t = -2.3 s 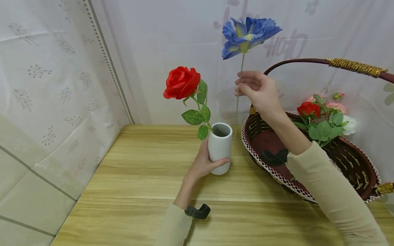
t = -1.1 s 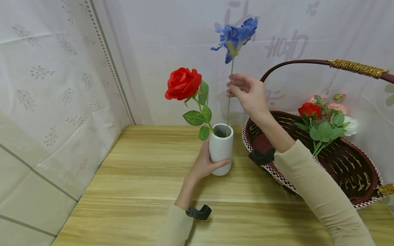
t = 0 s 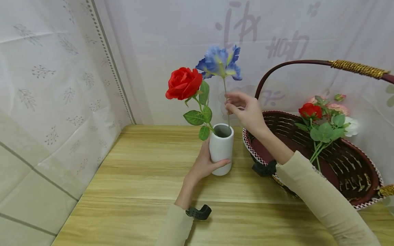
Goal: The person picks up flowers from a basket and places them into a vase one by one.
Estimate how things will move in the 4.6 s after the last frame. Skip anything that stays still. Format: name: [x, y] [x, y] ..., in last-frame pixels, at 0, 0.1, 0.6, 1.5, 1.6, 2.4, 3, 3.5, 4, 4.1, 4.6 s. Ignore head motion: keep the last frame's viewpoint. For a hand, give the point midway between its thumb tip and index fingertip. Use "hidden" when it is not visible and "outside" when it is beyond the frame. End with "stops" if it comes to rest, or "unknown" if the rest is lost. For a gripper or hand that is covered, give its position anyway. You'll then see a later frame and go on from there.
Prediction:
blue iris flower: [222, 70] [222, 72] [218, 82] [215, 89] [215, 90] [215, 96] [216, 109] [220, 113] stops
right hand: [221, 100] [221, 101] [218, 110] [214, 118] [213, 118] [213, 121] [214, 122] [220, 123] [228, 123] [230, 123] [241, 130]

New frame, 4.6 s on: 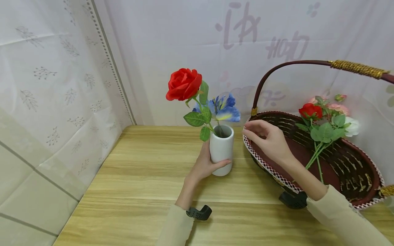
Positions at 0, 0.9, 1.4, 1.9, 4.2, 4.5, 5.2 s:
right hand: [241, 130] [271, 127] [295, 122] [314, 121] [322, 144] [318, 147] [315, 146]

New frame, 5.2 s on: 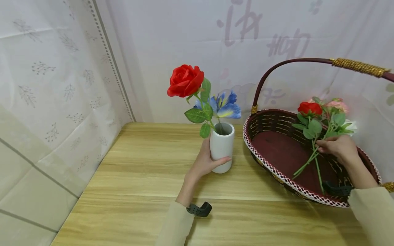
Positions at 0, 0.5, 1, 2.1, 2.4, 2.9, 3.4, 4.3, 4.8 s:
pink flower sprig: [334, 119] [336, 115] [340, 110] [356, 92] [357, 92] [347, 96] [336, 100] [317, 108] [302, 110]
right hand: [315, 144] [319, 136] [321, 132] [328, 118] [330, 116] [324, 119] [313, 127] [294, 144] [282, 150]

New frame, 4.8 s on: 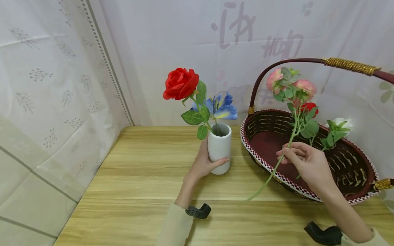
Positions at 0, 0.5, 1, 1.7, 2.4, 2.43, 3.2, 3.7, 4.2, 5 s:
pink flower sprig: [296, 109] [285, 107] [275, 106] [285, 78] [291, 47] [292, 45] [299, 28] [284, 35] [265, 46] [253, 61]
right hand: [278, 150] [271, 151] [264, 152] [270, 128] [266, 97] [266, 96] [266, 70] [255, 74] [240, 86] [231, 100]

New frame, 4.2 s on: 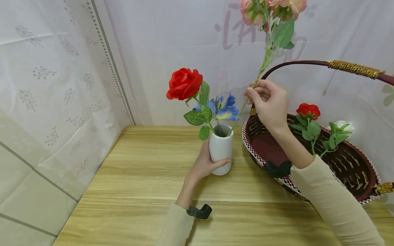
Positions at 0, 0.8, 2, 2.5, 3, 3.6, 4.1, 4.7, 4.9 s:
pink flower sprig: [269, 48] [257, 62] [242, 75] [236, 79] [233, 81] [234, 84] [230, 86] stops
right hand: [244, 87] [234, 101] [223, 118] [219, 121] stops

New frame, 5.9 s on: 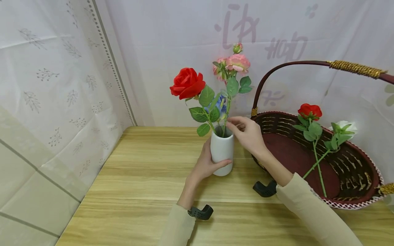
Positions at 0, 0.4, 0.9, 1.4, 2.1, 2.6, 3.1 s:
right hand: [223, 122] [226, 125] [229, 130] [241, 136] [265, 135] [287, 132] [310, 126]

